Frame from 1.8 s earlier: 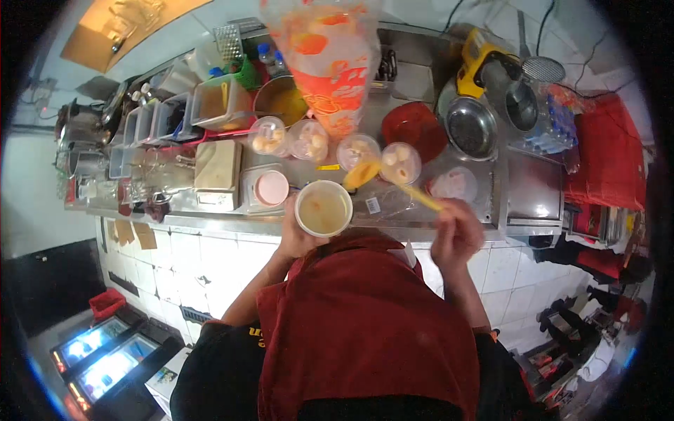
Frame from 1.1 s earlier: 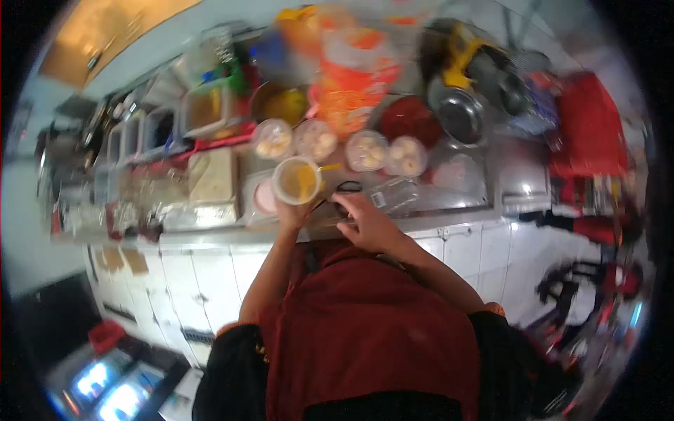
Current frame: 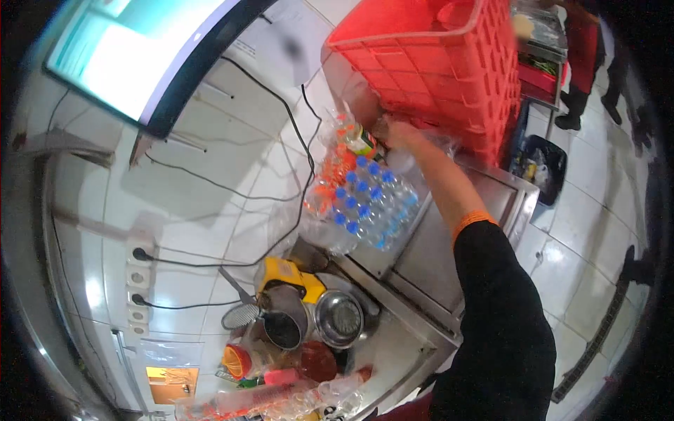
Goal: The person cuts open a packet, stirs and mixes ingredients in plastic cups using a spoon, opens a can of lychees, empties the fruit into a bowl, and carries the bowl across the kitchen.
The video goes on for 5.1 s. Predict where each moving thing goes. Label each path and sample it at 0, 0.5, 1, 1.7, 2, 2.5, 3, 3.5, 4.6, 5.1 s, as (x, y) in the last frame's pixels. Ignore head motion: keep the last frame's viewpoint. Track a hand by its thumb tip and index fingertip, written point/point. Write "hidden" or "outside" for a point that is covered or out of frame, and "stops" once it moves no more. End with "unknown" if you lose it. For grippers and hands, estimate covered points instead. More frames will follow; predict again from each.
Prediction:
can of lychees: (380, 129) (385, 117) outside outside outside outside outside outside (426, 263) (425, 267)
metal pull-tab can lid: hidden (383, 115) outside outside outside outside outside outside (425, 260) (417, 261)
left hand: (344, 383)/(323, 375) (352, 347)/(342, 341) outside outside outside outside outside outside (449, 261)/(445, 271) (419, 268)/(409, 272)
right hand: (388, 144)/(388, 125) (381, 138)/(385, 104) outside/(370, 409) outside outside outside outside outside/(411, 384) (429, 273)/(424, 248) (427, 280)/(421, 252)

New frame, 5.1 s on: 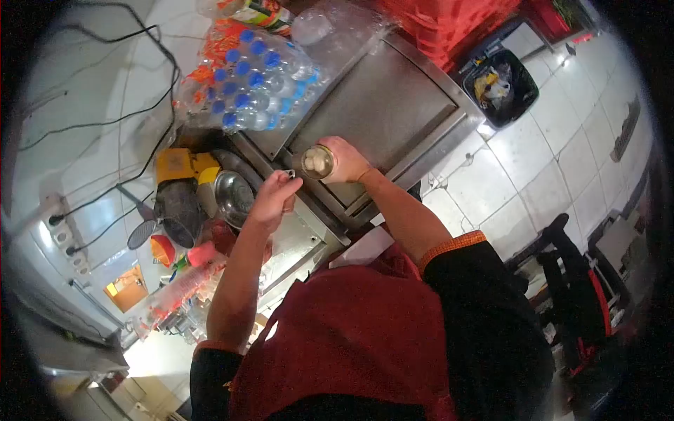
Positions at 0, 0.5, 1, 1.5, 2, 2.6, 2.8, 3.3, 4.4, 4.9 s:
can of lychees: (318, 162) (319, 163) (303, 221) (279, 270) (257, 288) (253, 274) (246, 286) (258, 269) (271, 245) (282, 238)
metal pull-tab can lid: (299, 168) (311, 167) (268, 251) (228, 326) (231, 330) (241, 312) (244, 308) (269, 269) (260, 277) hidden
red bowl: (220, 236) (220, 236) (220, 236) (220, 236) (220, 236) (220, 236) (220, 236) (220, 236) (214, 231) (272, 227)
left hand: (301, 177)/(289, 180) (260, 170)/(273, 176) (309, 241)/(296, 241) (241, 303)/(244, 301) (239, 319)/(242, 319) (259, 297)/(261, 296) (263, 295)/(266, 294) (300, 259)/(292, 252) (230, 237)/(241, 231) (285, 247)/(293, 244)
right hand: (320, 176)/(316, 143) (323, 180)/(319, 146) (307, 235)/(292, 204) (286, 288)/(269, 255) (269, 303)/(249, 277) (263, 288)/(243, 261) (255, 299)/(236, 272) (265, 283)/(249, 254) (283, 262)/(258, 227) (291, 258)/(273, 222)

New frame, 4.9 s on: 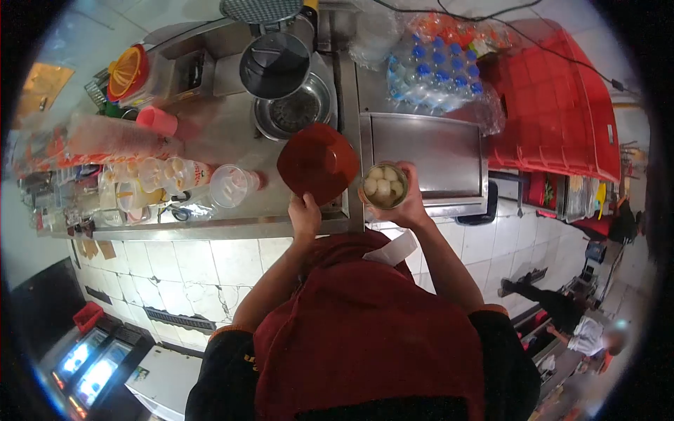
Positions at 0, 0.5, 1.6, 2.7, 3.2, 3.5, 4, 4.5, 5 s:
can of lychees: (384, 186) (357, 196) (354, 205) (464, 300) (467, 304) (479, 273) (494, 280) (416, 254) (360, 228)
red bowl: (317, 164) (322, 169) (316, 171) (459, 186) (495, 175) (494, 173) (353, 190) (301, 181) (318, 186)
left hand: (306, 192)/(308, 195) (302, 190)/(300, 197) (301, 193)/(302, 201) (438, 178)/(430, 183) (480, 165)/(479, 159) (473, 163)/(470, 158) (345, 220)/(349, 218) (290, 204)/(298, 203) (304, 206)/(311, 207)
right hand: (368, 210)/(392, 167) (350, 218)/(370, 178) (339, 223)/(366, 188) (452, 295)/(475, 303) (459, 298)/(475, 310) (468, 271)/(489, 274) (478, 295)/(509, 267) (396, 274)/(435, 236) (344, 246)/(373, 210)

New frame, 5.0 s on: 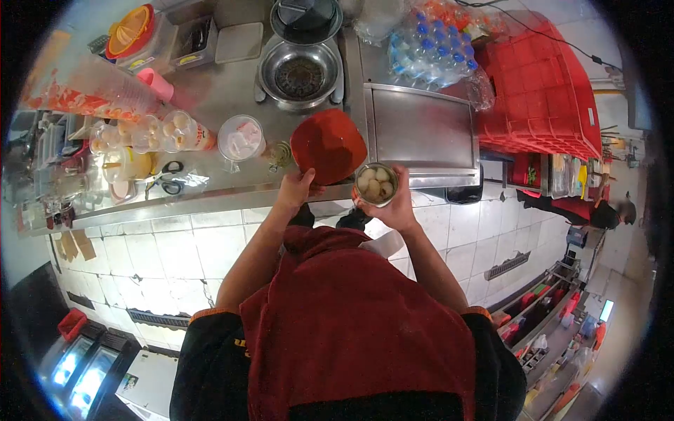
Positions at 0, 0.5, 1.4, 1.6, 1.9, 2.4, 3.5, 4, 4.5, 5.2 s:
can of lychees: (375, 184) (355, 178) (356, 185) (356, 184) (357, 183) (354, 175) (355, 164) (362, 152) (423, 173) (394, 74)
left hand: (312, 168)/(317, 172) (311, 172)/(317, 176) (312, 171)/(312, 165) (311, 172)/(307, 163) (311, 172)/(306, 158) (311, 173)/(299, 149) (313, 173)/(306, 155) (327, 157)/(322, 144) (351, 150)/(352, 144) (347, 168)/(342, 157)
right hand: (360, 203)/(387, 167) (345, 196)/(371, 163) (345, 192)/(370, 164) (343, 192)/(369, 162) (342, 192)/(366, 162) (338, 183)/(360, 153) (332, 168)/(357, 148) (355, 177)/(370, 137) (411, 186)/(429, 164) (384, 88)/(409, 66)

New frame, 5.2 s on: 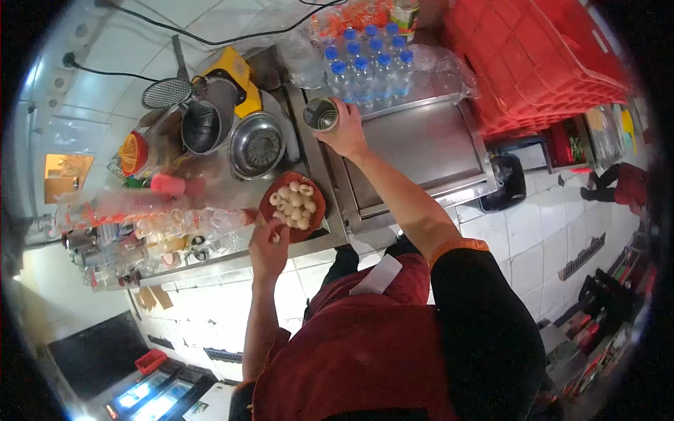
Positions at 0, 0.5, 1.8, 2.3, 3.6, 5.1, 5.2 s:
can of lychees: (322, 116) (479, 191) hidden hidden hidden hidden hidden
red bowl: (293, 206) (293, 206) (292, 203) (293, 205) (463, 277) (562, 299) (569, 294)
left hand: (285, 230)/(280, 222) (317, 212)/(311, 193) (284, 220)/(275, 221) (268, 222)/(269, 220) (426, 264)/(458, 245) (576, 292)/(577, 280) unknown
right hand: (318, 135)/(334, 99) (468, 202)/(493, 182) (331, 213)/(336, 203) (324, 208)/(322, 195) (460, 370)/(482, 345) (564, 354)/(582, 338) (570, 352)/(589, 335)

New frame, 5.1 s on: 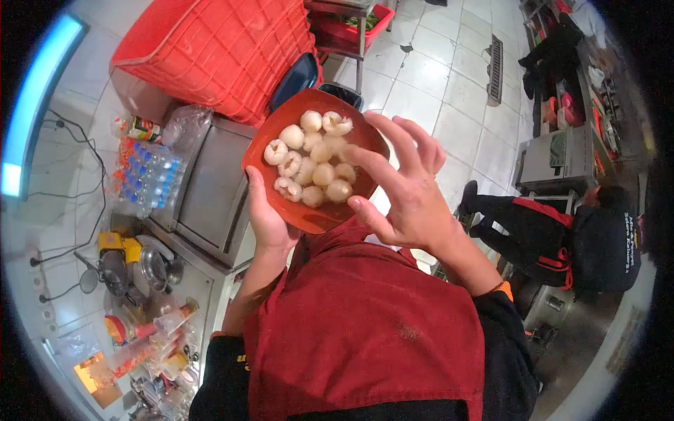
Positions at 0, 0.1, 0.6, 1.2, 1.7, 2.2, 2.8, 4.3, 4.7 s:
red bowl: (315, 160) (326, 143) (374, 78) (419, 5) outside outside outside outside outside
right hand: (353, 203)/(353, 161) (367, 189)/(370, 142) (411, 79)/(415, 48) (440, 0)/outside outside outside outside outside outside

